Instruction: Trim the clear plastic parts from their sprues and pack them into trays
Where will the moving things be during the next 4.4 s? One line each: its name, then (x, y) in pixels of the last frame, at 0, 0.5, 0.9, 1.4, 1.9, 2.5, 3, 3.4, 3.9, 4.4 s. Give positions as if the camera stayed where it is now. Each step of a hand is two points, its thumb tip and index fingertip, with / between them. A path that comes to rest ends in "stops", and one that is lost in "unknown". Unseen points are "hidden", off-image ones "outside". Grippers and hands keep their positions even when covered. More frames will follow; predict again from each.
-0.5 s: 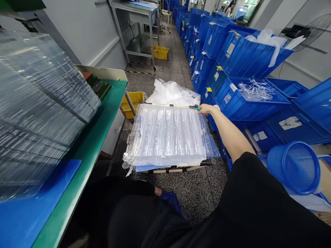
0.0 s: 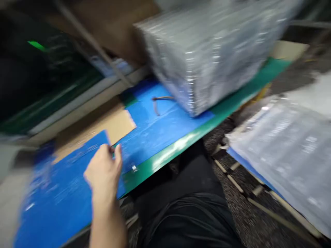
green craft knife: (323, 167) (186, 153) (125, 169) (127, 181) (125, 181) (127, 180) (130, 178) (131, 167) (115, 193) (115, 192)
clear plastic part: (128, 160) (119, 147) (112, 180) (115, 186) (115, 189) (117, 190) (120, 188) (121, 193) (126, 196) (125, 198)
left hand: (121, 150)/(119, 155) (124, 151)/(123, 155) (103, 185)/(107, 181) (108, 185)/(110, 182) (106, 187)/(109, 185) (108, 188)/(111, 186) (112, 189)/(114, 187) (95, 199)/(113, 190) (99, 202)/(117, 197) (98, 204)/(118, 201)

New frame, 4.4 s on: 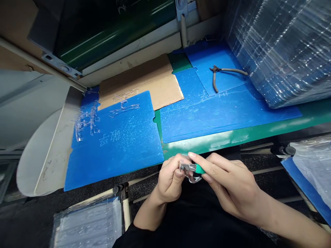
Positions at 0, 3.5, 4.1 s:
green craft knife: (199, 169) (212, 103) (222, 97)
left hand: (182, 174)/(191, 176) (181, 154)/(183, 142) outside
right hand: (206, 173)/(191, 155) (227, 82)/(236, 70) outside

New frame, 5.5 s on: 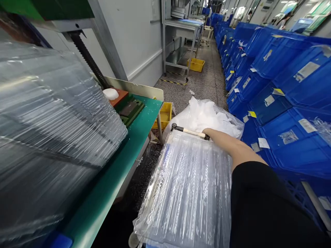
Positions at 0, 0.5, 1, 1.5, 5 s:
white foam sheet: hidden (208, 116) (271, 165) outside hidden
white foam sheet: hidden hidden (271, 165) outside hidden
crumpled white foam sheet: hidden hidden (263, 156) (284, 230) hidden

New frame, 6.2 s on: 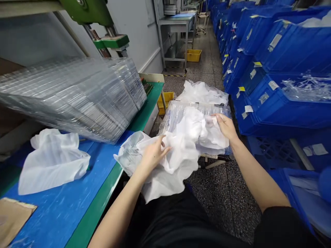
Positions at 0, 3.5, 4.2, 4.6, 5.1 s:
white foam sheet: (199, 130) (185, 124) (198, 125) (196, 128) (196, 128)
white foam sheet: (153, 169) (154, 188) stops
clear plastic tray: hidden hidden hidden (52, 78) (26, 81)
left hand: (169, 149)/(168, 142) (145, 154)/(145, 142) (173, 135)/(173, 127) (150, 125)/(144, 116) (86, 110)/(38, 113)
right hand: (212, 114)/(210, 116) (218, 119)/(222, 116) (233, 126)/(237, 125) (191, 109)/(192, 105) (31, 100)/(47, 102)

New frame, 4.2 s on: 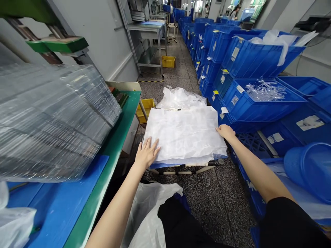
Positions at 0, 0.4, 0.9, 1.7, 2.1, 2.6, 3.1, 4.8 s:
clear plastic tray: hidden outside outside outside (159, 82) (183, 132) (183, 132) hidden
left hand: (158, 148)/(157, 140) (128, 147)/(119, 137) (10, 148)/outside unknown
right hand: (216, 129)/(219, 128) (176, 121)/(176, 116) outside (12, 29)/outside (240, 126)/(239, 129) (220, 152)/(220, 153) (217, 151)/(215, 153) unknown

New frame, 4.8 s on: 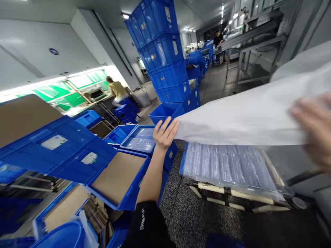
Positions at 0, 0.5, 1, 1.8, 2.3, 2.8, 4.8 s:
white foam sheet: (253, 114) (216, 141) (222, 117) (215, 151) (210, 154) hidden (213, 169)
left hand: (170, 132)/(173, 126) (178, 133)/(183, 129) unknown

